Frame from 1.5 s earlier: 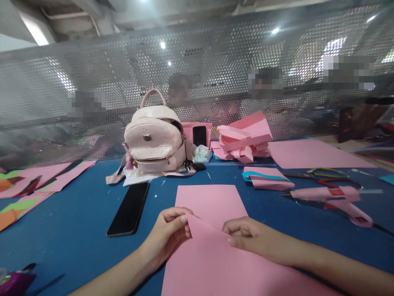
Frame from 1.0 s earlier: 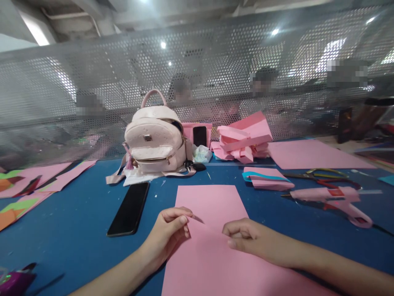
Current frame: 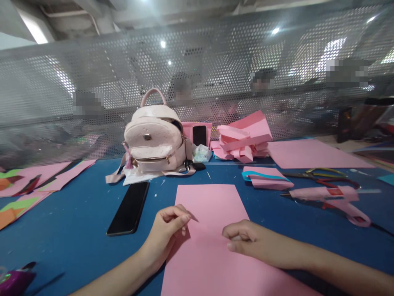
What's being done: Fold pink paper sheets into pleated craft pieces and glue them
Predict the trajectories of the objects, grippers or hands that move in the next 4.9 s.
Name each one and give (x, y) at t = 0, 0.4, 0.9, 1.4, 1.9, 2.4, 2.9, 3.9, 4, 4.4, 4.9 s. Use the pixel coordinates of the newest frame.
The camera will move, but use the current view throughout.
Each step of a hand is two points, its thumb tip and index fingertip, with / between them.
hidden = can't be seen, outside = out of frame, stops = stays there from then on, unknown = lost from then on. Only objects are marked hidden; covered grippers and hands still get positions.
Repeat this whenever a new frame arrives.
left hand: (191, 215)/(188, 224) (189, 210)/(183, 224) (190, 211)/(189, 221) (195, 215)/(192, 227) (196, 215)/(196, 228) (198, 216)/(195, 230) (199, 216)/(195, 231) (203, 223)/(197, 237) stops
right hand: (224, 246)/(239, 253) (222, 246)/(235, 257) (221, 241)/(236, 251) (220, 240)/(237, 248) (220, 240)/(243, 247) (219, 239)/(242, 248) (220, 238)/(242, 247) (218, 238)/(227, 245) (218, 239)/(230, 246) (216, 239)/(223, 246) (215, 238)/(224, 246)

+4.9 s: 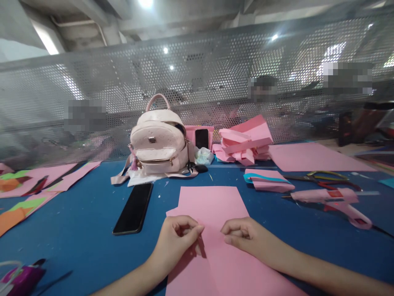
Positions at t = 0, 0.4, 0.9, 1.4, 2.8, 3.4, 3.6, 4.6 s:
pink paper sheet: (230, 268) (230, 269) (230, 269) (232, 273) (232, 268) (231, 264) (230, 261) (221, 243)
left hand: (207, 224)/(202, 236) (206, 224)/(203, 238) (207, 224)/(202, 237) (205, 222)/(203, 235) (210, 230)/(201, 239) (212, 230)/(200, 241) (212, 228)/(200, 238) (188, 199)/(180, 209)
right hand: (218, 236)/(227, 245) (219, 238)/(228, 245) (219, 237)/(225, 243) (203, 228)/(207, 227) (201, 220)/(206, 220) (203, 216)/(207, 218) (203, 215)/(206, 217) (217, 217)/(220, 220)

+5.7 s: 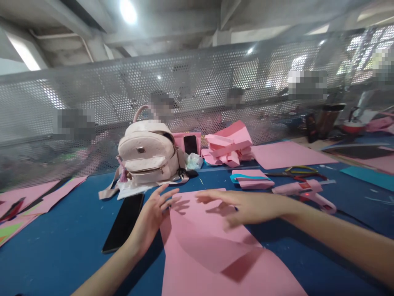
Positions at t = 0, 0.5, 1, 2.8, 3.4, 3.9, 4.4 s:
pink paper sheet: (209, 232) (231, 234) (218, 249) (243, 257) (239, 247) (236, 246) (229, 242)
left hand: (166, 195)/(170, 185) (196, 244)/(200, 231) (195, 231)/(198, 219) (173, 226)/(186, 227) (173, 263)/(206, 237) (189, 258)/(210, 234) (192, 242)/(210, 221)
right hand: (221, 237)/(195, 201) (241, 206)/(232, 216) (229, 243)/(209, 236) (277, 239)/(257, 239) (274, 237)/(257, 231) (277, 234)/(253, 224) (260, 225)/(237, 220)

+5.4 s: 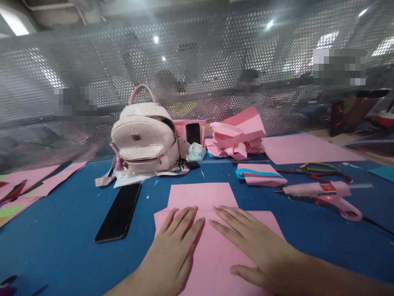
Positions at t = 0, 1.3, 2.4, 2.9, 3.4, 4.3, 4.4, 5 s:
pink paper sheet: (217, 249) (218, 257) (220, 259) stops
left hand: (185, 246)/(206, 221) (178, 247)/(206, 222) (204, 284)/(208, 227) (204, 284)/(209, 230) (203, 285)/(208, 231) (203, 285)/(209, 232) stops
right hand: (233, 270)/(212, 223) (234, 271)/(211, 230) (238, 292)/(212, 230) (239, 290)/(212, 233) (237, 289)/(211, 233) stops

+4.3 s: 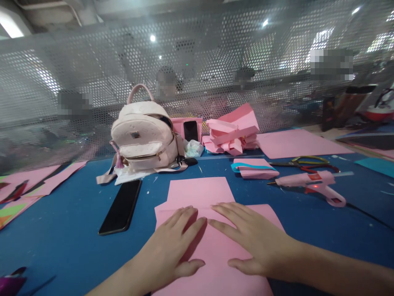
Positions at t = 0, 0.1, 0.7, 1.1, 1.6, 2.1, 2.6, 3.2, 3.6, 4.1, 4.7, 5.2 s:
pink paper sheet: (217, 244) (217, 244) (217, 244) (216, 244) (217, 244) (217, 245) (216, 239) (214, 237) (212, 238) (213, 236) (215, 237) (214, 229)
left hand: (200, 265)/(206, 220) (200, 265)/(206, 220) (200, 266)/(205, 222) (200, 265)/(205, 224) (202, 266)/(205, 223) (200, 266)/(205, 224) (198, 251)/(205, 237) (176, 239)/(196, 250) (176, 253)/(191, 242) (173, 258)/(191, 217) (163, 274)/(191, 230) (168, 239)/(182, 234)
right hand: (231, 266)/(208, 222) (231, 266)/(208, 221) (232, 265)/(208, 222) (232, 266)/(208, 223) (232, 265)/(206, 225) (233, 265)/(207, 226) (232, 256)/(204, 234) (230, 257)/(203, 235) (230, 256)/(203, 237) (233, 256)/(204, 237) (232, 257)/(202, 237) (233, 252)/(212, 238)

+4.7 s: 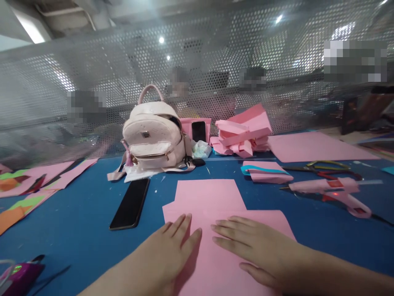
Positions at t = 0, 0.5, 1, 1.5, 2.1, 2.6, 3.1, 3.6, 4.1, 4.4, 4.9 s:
pink paper sheet: (225, 241) (225, 232) (232, 222) (233, 232) (243, 225) (241, 229) (236, 234) (237, 233) (240, 230) (240, 229) (241, 225)
folded pink paper craft piece: (247, 125) (247, 125) (247, 125) (247, 125) (250, 126) (247, 151) (247, 151) (247, 151) (247, 151) (244, 154) (241, 153)
left hand: (172, 274)/(200, 232) (177, 239)/(191, 236) (191, 222)/(201, 219) (202, 260)/(215, 248) (202, 256)/(213, 241) (203, 252)/(214, 244) (204, 257)/(215, 249) (203, 256)/(214, 247) (203, 253)/(214, 245) (204, 253)/(213, 244) (203, 249)/(211, 242)
right hand: (243, 263)/(212, 240) (244, 258)/(222, 242) (239, 216)/(229, 218) (199, 135)/(204, 132) (198, 132)/(205, 130) (194, 135)/(199, 130) (195, 150)/(196, 144) (197, 146)/(200, 143) (203, 137)/(207, 135) (198, 131)/(205, 128) (197, 128)/(204, 126)

